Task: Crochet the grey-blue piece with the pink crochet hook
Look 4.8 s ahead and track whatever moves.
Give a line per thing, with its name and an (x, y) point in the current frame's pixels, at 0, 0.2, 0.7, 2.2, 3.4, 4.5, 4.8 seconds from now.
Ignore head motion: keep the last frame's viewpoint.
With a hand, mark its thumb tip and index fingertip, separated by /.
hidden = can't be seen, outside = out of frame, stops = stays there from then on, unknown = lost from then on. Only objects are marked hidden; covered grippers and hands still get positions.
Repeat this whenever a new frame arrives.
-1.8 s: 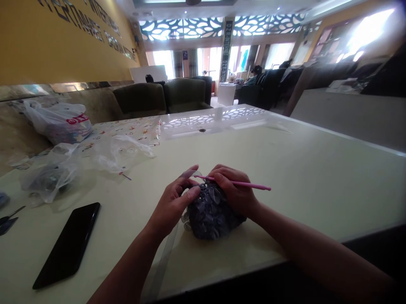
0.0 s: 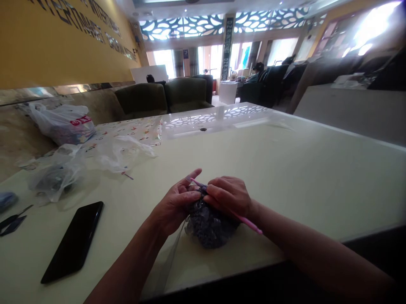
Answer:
pink crochet hook: (227, 208) (235, 199) (231, 192) (237, 208) (236, 186) (231, 208) (226, 210)
grey-blue crocheted piece: (210, 221) (206, 219) (212, 221) (206, 234) (202, 224) stops
left hand: (201, 193)/(200, 170) (193, 190)/(193, 164) (201, 191)/(202, 173) (196, 197)/(192, 160) (199, 196)/(189, 158) (205, 198)/(184, 159) (204, 197)/(181, 158)
right hand: (205, 196)/(208, 198) (207, 194)/(208, 197) (209, 184)/(213, 193) (210, 203)/(210, 203) (214, 183)/(227, 196) (204, 201)/(210, 203) (204, 192)/(212, 202)

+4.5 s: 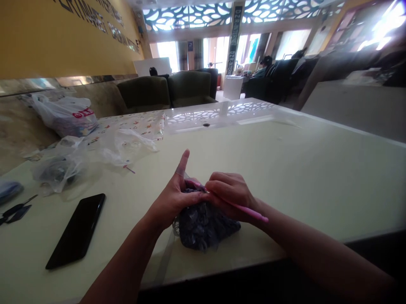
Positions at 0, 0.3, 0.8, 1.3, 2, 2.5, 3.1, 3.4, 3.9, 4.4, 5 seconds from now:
pink crochet hook: (233, 204) (228, 206) (231, 199) (238, 183) (228, 193) (238, 174) (231, 185) (230, 184) (230, 184) (230, 186) (233, 192)
grey-blue crocheted piece: (206, 223) (206, 220) (208, 235) (200, 223) (210, 226) (215, 203) (212, 214) (212, 213) (212, 212) (213, 214) (206, 210)
left hand: (206, 194)/(186, 154) (206, 192)/(183, 152) (198, 193)/(194, 157) (190, 188)/(196, 159) (209, 196)/(209, 167) (196, 174)/(206, 169) (177, 163)/(184, 160) (174, 160)/(198, 166) (179, 164)/(199, 166) (210, 199)/(210, 172) (198, 195)/(199, 193)
right hand: (205, 196)/(212, 198) (206, 188)/(214, 198) (211, 195)/(211, 197) (218, 181)/(222, 192) (209, 186)/(211, 192) (221, 166)/(216, 171) (214, 177)/(209, 181) (213, 177)/(208, 181) (213, 176)/(208, 180) (213, 182)/(206, 185) (212, 193)/(213, 202)

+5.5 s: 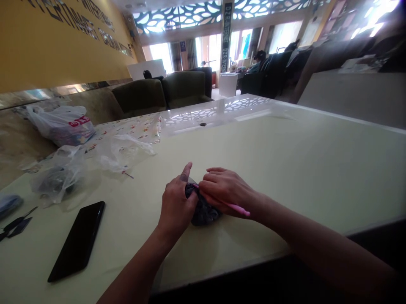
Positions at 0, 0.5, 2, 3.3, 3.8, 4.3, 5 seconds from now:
pink crochet hook: (222, 201) (220, 202) (231, 171) (230, 184) (230, 178) (202, 170) (175, 168)
grey-blue crocheted piece: (203, 209) (211, 220) (219, 201) (201, 204) (213, 213) (206, 206) (192, 191)
left hand: (195, 190)/(189, 162) (205, 194)/(205, 171) (193, 174)/(199, 164) (187, 180)/(191, 161) (202, 188)/(206, 172) (183, 168)/(186, 181) (165, 165)/(166, 176)
right hand: (203, 191)/(211, 198) (202, 193)/(206, 195) (215, 167)/(216, 174) (208, 180)/(209, 186) (211, 176)/(214, 184) (205, 177)/(206, 184) (201, 176)/(220, 178)

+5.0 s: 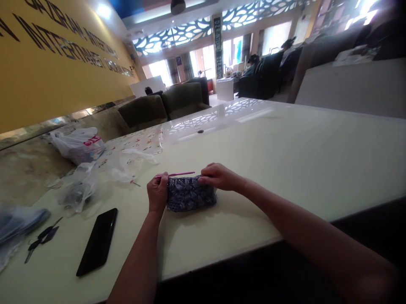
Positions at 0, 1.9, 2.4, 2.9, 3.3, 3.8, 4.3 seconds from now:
pink crochet hook: (176, 174) (177, 185) (180, 192) (178, 203) (175, 235) (183, 238) (257, 295)
grey-blue crocheted piece: (191, 193) (193, 200) (200, 203) (200, 215) (199, 257) (199, 276) outside
left hand: (167, 173)/(168, 182) (172, 187)/(173, 188) (174, 196)/(179, 194) (172, 204)/(180, 202) (165, 236)/(170, 239) (156, 245)/(167, 247) (218, 290)/(225, 276)

